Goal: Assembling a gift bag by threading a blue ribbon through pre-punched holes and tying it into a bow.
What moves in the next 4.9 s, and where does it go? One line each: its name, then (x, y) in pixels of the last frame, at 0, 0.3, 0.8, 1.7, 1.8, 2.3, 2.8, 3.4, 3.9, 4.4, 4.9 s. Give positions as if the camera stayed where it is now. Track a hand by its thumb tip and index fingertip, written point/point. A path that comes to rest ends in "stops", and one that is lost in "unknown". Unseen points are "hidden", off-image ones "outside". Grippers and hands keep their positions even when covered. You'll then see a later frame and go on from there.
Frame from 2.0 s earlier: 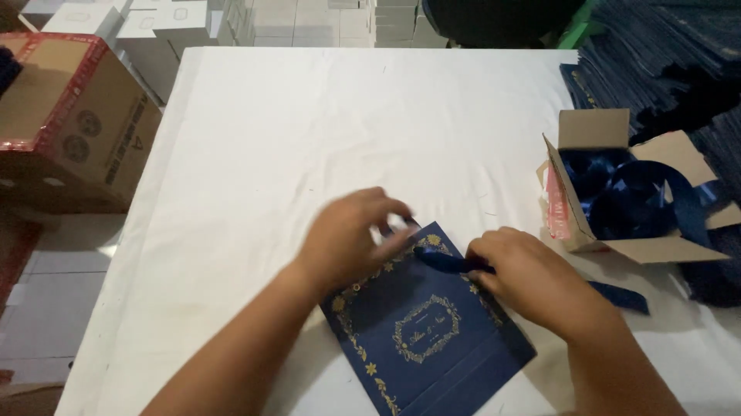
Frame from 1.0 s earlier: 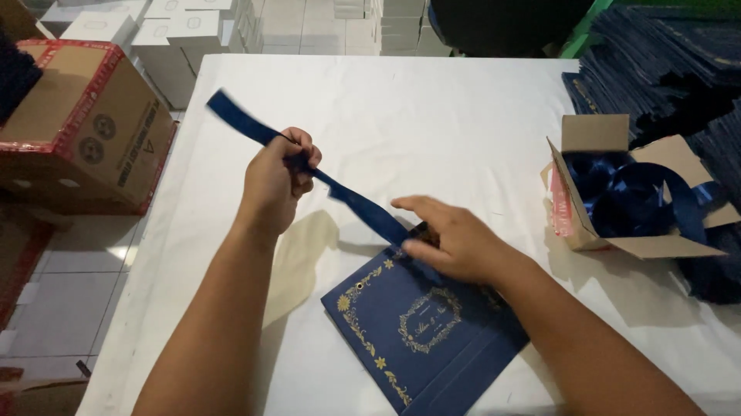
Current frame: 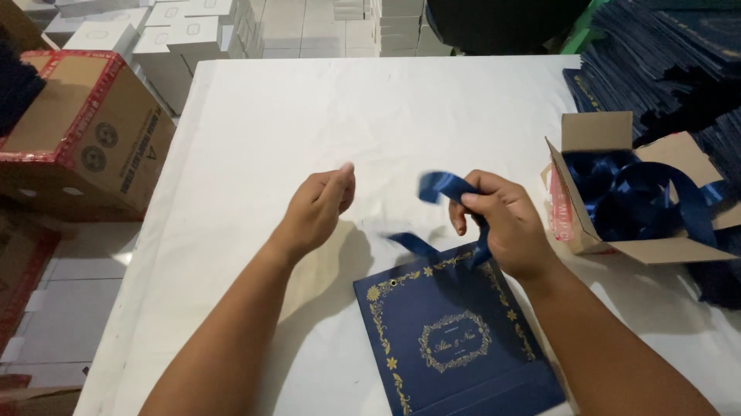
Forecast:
blue satin ribbon: (461, 194) (434, 203) (429, 217) (412, 226) (417, 223) (418, 231) (417, 231) (415, 239) (419, 241) (414, 241) (420, 243)
left hand: (345, 173)/(345, 207) (384, 192)/(368, 135) (371, 179)/(372, 210) (406, 199)/(409, 220) (402, 205)/(408, 195) (414, 216)/(419, 205) (411, 217)/(421, 207) (410, 227)/(417, 216) (410, 219)/(419, 205) (403, 227)/(410, 200) (415, 226)/(417, 217)
right hand: (461, 192)/(454, 215) (449, 205)/(443, 225) (477, 207)/(455, 222) (422, 226)/(421, 218) (427, 218)/(424, 215) (429, 216)/(426, 218) (431, 219)/(426, 216) (421, 219)/(416, 228) (428, 218)/(422, 223) (418, 223)/(414, 225) (423, 218)/(423, 221)

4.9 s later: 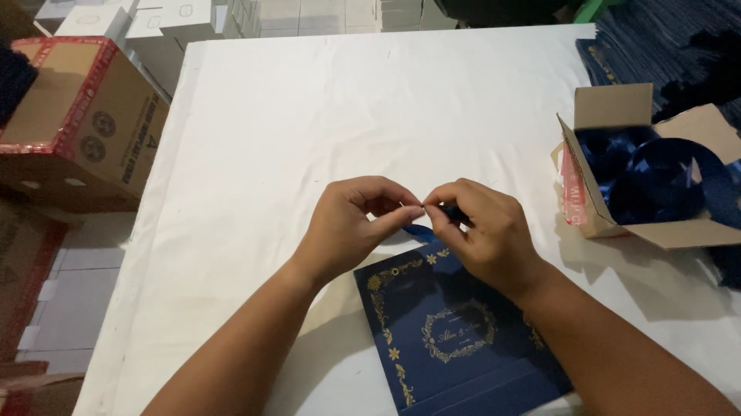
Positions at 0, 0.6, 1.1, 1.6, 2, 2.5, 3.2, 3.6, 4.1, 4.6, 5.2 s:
navy gift bag with gold print: (460, 332) (460, 332) (459, 326) (446, 314) (446, 318) (446, 327) (458, 340) (458, 330) (457, 326) (426, 310) (423, 336)
blue satin ribbon: (421, 230) (428, 231) (481, 214) (446, 207) (441, 208) (467, 208) (471, 218) (474, 208) (378, 239) (390, 228) (404, 223)
left hand: (416, 212)/(418, 202) (416, 211)/(417, 219) (392, 263)/(386, 262) (386, 213)/(388, 237) (391, 239)/(398, 243) (382, 269)/(394, 259) (389, 275)/(413, 277) (384, 273)/(410, 272) (346, 200)/(359, 185) (360, 203)/(332, 222) (374, 227)/(364, 231)
right hand: (424, 203)/(424, 206) (428, 211)/(424, 210) (411, 245)/(413, 245) (413, 244)/(414, 245) (411, 246)/(412, 246) (391, 271)/(399, 267) (398, 293)/(408, 294) (395, 286)/(409, 288) (387, 310)/(382, 234) (440, 190)/(441, 194) (429, 220)/(441, 228)

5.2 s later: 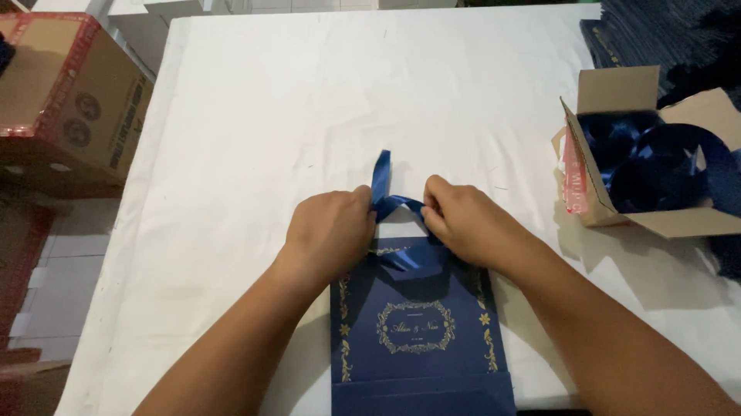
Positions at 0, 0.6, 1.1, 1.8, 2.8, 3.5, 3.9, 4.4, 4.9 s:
navy gift bag with gold print: (416, 327) (414, 327) (419, 327) (431, 313) stops
blue satin ribbon: (397, 210) (406, 203) (410, 205) (426, 186) (424, 203) (405, 179) (399, 179) (401, 182) (408, 191)
left hand: (365, 215)/(356, 219) (362, 188)/(351, 192) (370, 206)/(358, 209) (445, 259)/(430, 219) (380, 163)/(376, 158) (401, 167)/(416, 169) (396, 167)/(411, 194) (387, 171)/(412, 183) (405, 193)/(413, 170)
right hand: (423, 208)/(435, 216) (436, 186)/(441, 205) (422, 181)/(431, 191) (434, 163)/(439, 174) (432, 143)/(427, 142) (412, 176)/(413, 185) (404, 178)/(419, 164) (401, 179)/(396, 184) (404, 192)/(406, 196)

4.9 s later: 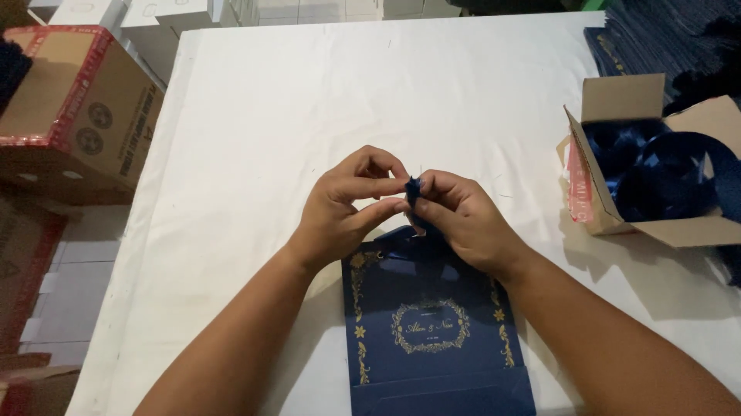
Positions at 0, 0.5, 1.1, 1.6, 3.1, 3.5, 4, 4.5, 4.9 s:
navy gift bag with gold print: (431, 325) (431, 325) (426, 318) (430, 282) (414, 305) (420, 299) (421, 298) (424, 300) (428, 302)
blue satin ribbon: (413, 201) (404, 194) (394, 190) (395, 174) (389, 207) (400, 203) (402, 201) stops
left hand: (410, 203)/(419, 180) (407, 183)/(421, 187) (368, 153)/(385, 150) (364, 153)/(379, 161) (393, 210)/(378, 142) (396, 214)/(400, 157) (392, 211)/(404, 161) (394, 201)/(404, 157) (395, 193)/(380, 134)
right hand: (409, 201)/(411, 206) (409, 198)/(409, 195) (394, 209)/(405, 176) (397, 191)/(406, 182) (398, 217)/(389, 221) (407, 218)/(402, 226) (408, 213)/(402, 223) (406, 198)/(419, 167) (409, 192)/(410, 191)

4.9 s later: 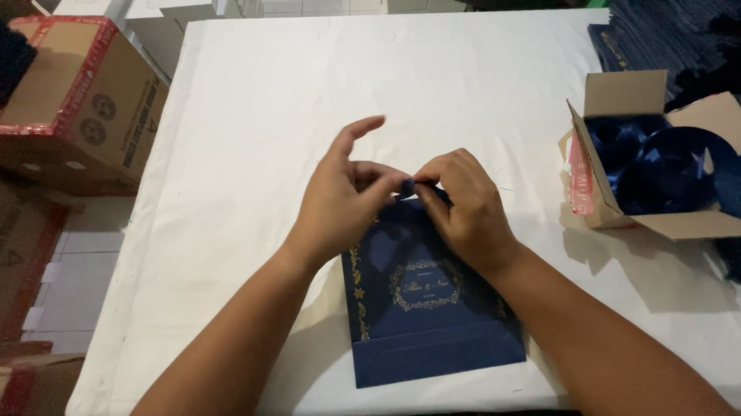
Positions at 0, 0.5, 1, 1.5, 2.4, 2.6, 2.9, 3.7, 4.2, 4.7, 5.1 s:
navy gift bag with gold print: (430, 288) (430, 288) (426, 290) (432, 304) (435, 305) (435, 305) (434, 304) (417, 310) stops
blue satin ribbon: (410, 188) (419, 190) (421, 191) (413, 187) (409, 182) (413, 191) (415, 188) (426, 216) (431, 210) (416, 193) (423, 192)
left hand: (399, 181)/(385, 122) (414, 183)/(414, 175) (418, 192)/(420, 184) (401, 176)/(407, 182) (399, 178)/(403, 168) (399, 175)/(405, 173) (390, 171)/(407, 138) (420, 213)/(417, 215) (422, 213)/(425, 212) (413, 178)/(425, 205) (420, 192)/(420, 215)
right hand: (413, 180)/(414, 180) (426, 177)/(424, 184) (430, 179)/(427, 182) (416, 187)/(410, 182) (417, 182)/(404, 188) (416, 186)/(406, 197) (415, 180)/(408, 188) (424, 211)/(429, 206) (431, 209)/(437, 207) (439, 180)/(450, 180) (428, 185)/(430, 187)

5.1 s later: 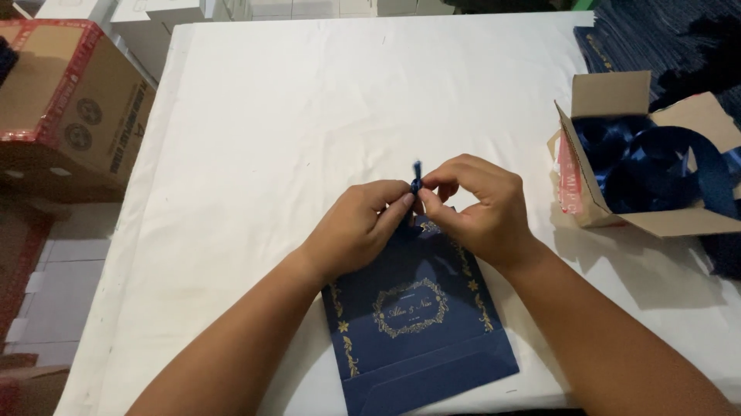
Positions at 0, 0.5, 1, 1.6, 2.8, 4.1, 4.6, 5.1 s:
blue satin ribbon: (415, 194) (416, 195) (409, 192) (409, 194) (413, 193) (417, 219) (417, 217) (409, 202)
left hand: (412, 194)/(412, 217) (411, 199)/(406, 225) (406, 191)/(402, 228) (399, 190)/(394, 226) (409, 192)/(402, 225) (410, 206)/(414, 230) (405, 206)/(414, 228) (395, 200)/(408, 214)
right hand: (419, 187)/(422, 189) (424, 190)/(431, 201) (416, 193)/(414, 196) (424, 182)/(420, 183) (420, 186)/(422, 197) (412, 223)/(418, 222) (423, 218)/(431, 222) (426, 201)/(420, 195)

